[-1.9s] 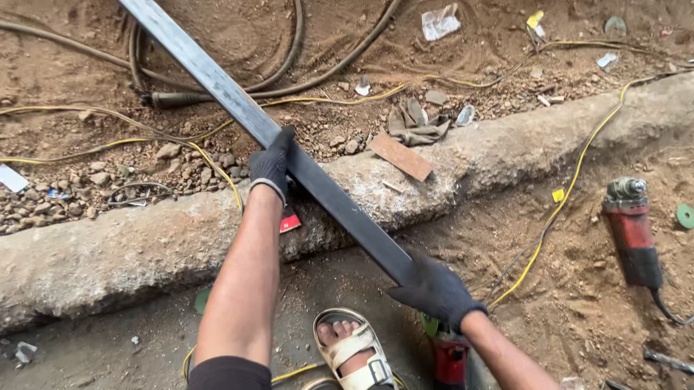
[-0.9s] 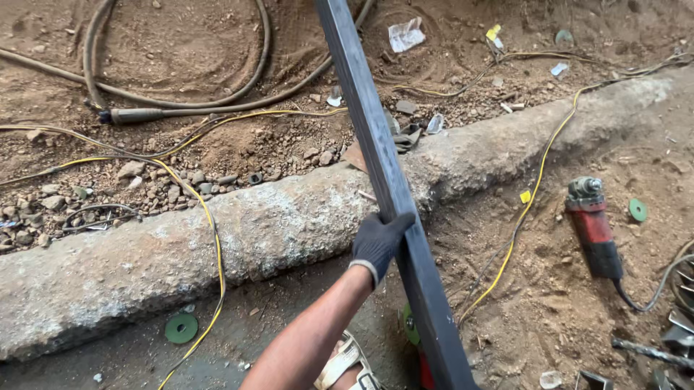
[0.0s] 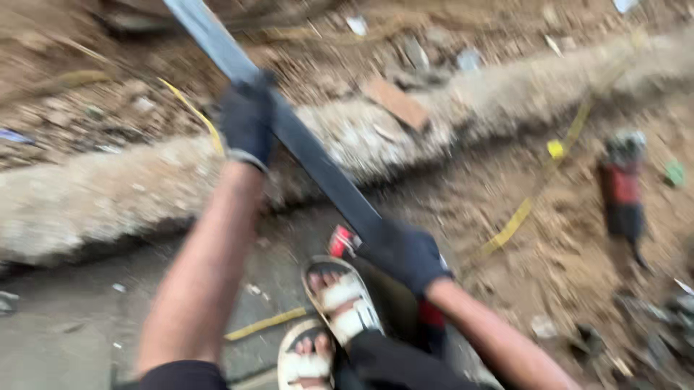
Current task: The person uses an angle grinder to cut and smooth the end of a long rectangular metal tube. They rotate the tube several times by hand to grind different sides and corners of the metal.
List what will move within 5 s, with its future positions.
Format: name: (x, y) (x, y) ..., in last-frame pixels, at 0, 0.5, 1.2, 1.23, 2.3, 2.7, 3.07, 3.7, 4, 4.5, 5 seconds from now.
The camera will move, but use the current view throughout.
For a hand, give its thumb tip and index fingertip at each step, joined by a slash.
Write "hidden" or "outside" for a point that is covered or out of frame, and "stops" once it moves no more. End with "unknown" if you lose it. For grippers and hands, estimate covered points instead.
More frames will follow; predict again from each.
long rectangular metal tube: (287, 125) (296, 173) (176, 205) stops
red angle grinder with green disc: (432, 314) (434, 295) hidden hidden hidden hidden hidden outside outside outside outside
left hand: (268, 71)/(260, 88) (259, 80)/(261, 99) (670, 380)/(593, 214) (660, 373)/(587, 214) (511, 301)/(458, 194) (562, 356)/(509, 240) (555, 346)/(524, 231) (587, 359)/(535, 257) (583, 364)/(530, 256) (579, 350)/(524, 253) (578, 344)/(523, 254)
right hand: (358, 248)/(375, 218) (415, 291)/(450, 277) outside outside unknown

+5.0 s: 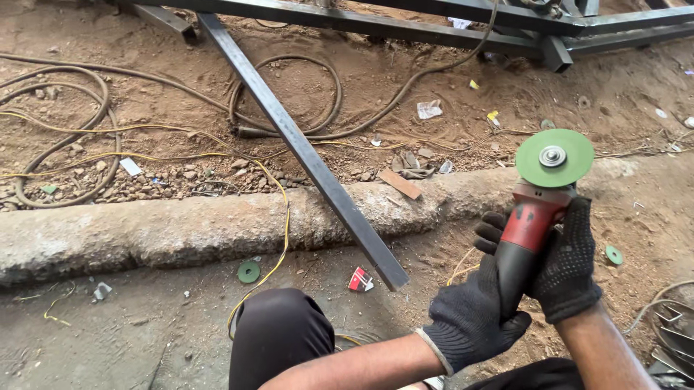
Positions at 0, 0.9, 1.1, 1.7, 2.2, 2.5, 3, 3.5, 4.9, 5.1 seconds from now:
long rectangular metal tube: (304, 152) (304, 152) (304, 152) (348, 220) (353, 225) (354, 227) stops
red angle grinder with green disc: (529, 225) (513, 223) (513, 228) (490, 280) (485, 282) stops
left hand: (527, 319)/(487, 265) (514, 332)/(488, 289) (421, 229)/(409, 250) (353, 202)/(307, 200) (355, 205)/(312, 199) (355, 205)/(310, 199) (355, 207)/(312, 200) (355, 207)/(311, 201) stops
right hand: (589, 203)/(512, 200) (558, 191)/(501, 206) (535, 193)/(498, 212) (472, 271)/(481, 281) (462, 275)/(474, 278) (462, 275)/(473, 279) (463, 278)/(473, 280) (464, 276)/(474, 284) stops

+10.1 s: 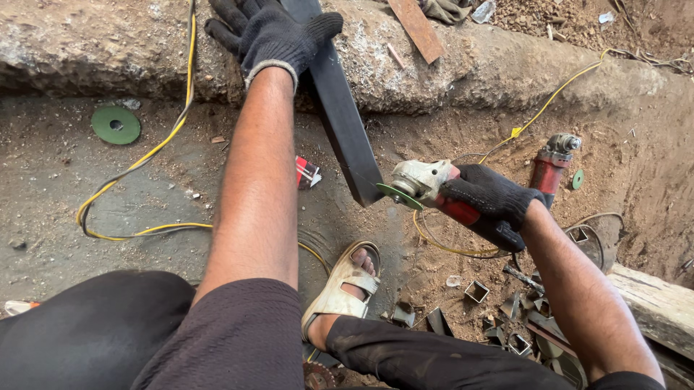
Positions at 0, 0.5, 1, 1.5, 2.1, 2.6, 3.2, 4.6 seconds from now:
red angle grinder with green disc: (458, 204) (457, 203) (457, 204) (454, 201) (451, 197) (447, 194) (442, 189) (433, 182)
right hand: (445, 189)/(447, 194) (445, 188)/(446, 194) (446, 186)/(448, 195) (444, 189)/(446, 190) (435, 184)/(438, 184) (435, 182)/(437, 181) (427, 181)/(428, 178) (419, 170)/(422, 170)

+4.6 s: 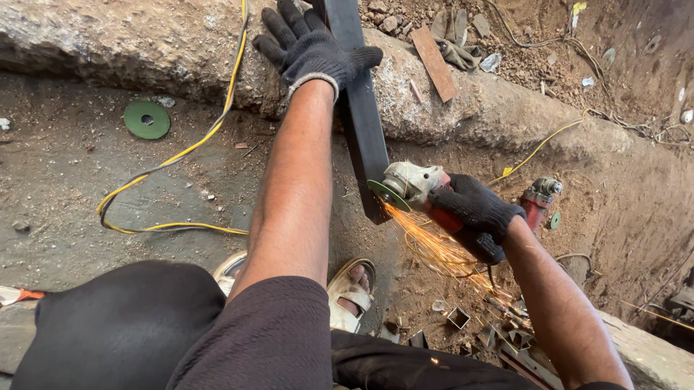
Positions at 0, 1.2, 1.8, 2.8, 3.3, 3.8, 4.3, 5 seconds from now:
long rectangular metal tube: (359, 105) (361, 108) (360, 107) (365, 108) (354, 111) (349, 116) stops
red angle grinder with green disc: (441, 209) (440, 214) (441, 215) (448, 220) (476, 252) (464, 240) (462, 235) (465, 235)
left hand: (379, 56)/outside (378, 68)/outside (377, 67)/outside (379, 65)/outside (369, 38)/outside (356, 28)/(322, 2) (359, 29)/(319, 28) (360, 29)/(326, 27)
right hand: (430, 197)/(431, 197) (428, 201)/(431, 202) (431, 202)/(432, 204) (440, 203)/(440, 212) (477, 236)/(471, 243) (455, 220)/(456, 224) (452, 222)/(452, 218) (455, 222)/(452, 220)

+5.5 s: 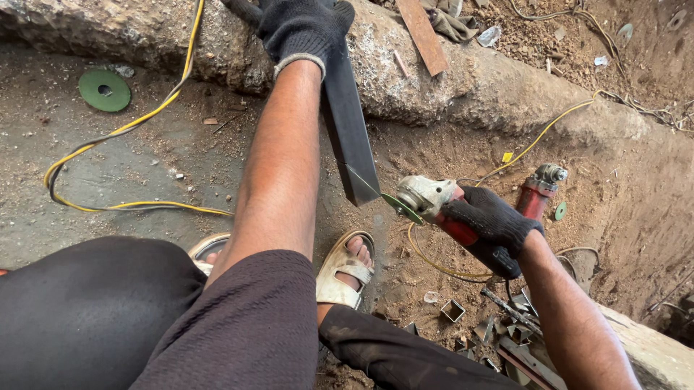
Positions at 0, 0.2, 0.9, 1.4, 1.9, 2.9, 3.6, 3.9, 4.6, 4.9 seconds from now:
red angle grinder with green disc: (455, 223) (455, 224) (454, 222) (451, 217) (449, 213) (449, 211) (445, 210) stops
left hand: (348, 9)/outside (350, 7)/outside (349, 9)/outside (353, 8)/outside (356, 14)/outside (360, 24)/outside stops
right hand: (445, 210)/(445, 208) (445, 210)/(445, 209) (442, 207)/(439, 205) (441, 204)/(439, 205) (438, 198)/(437, 204) (436, 198)/(438, 203) stops

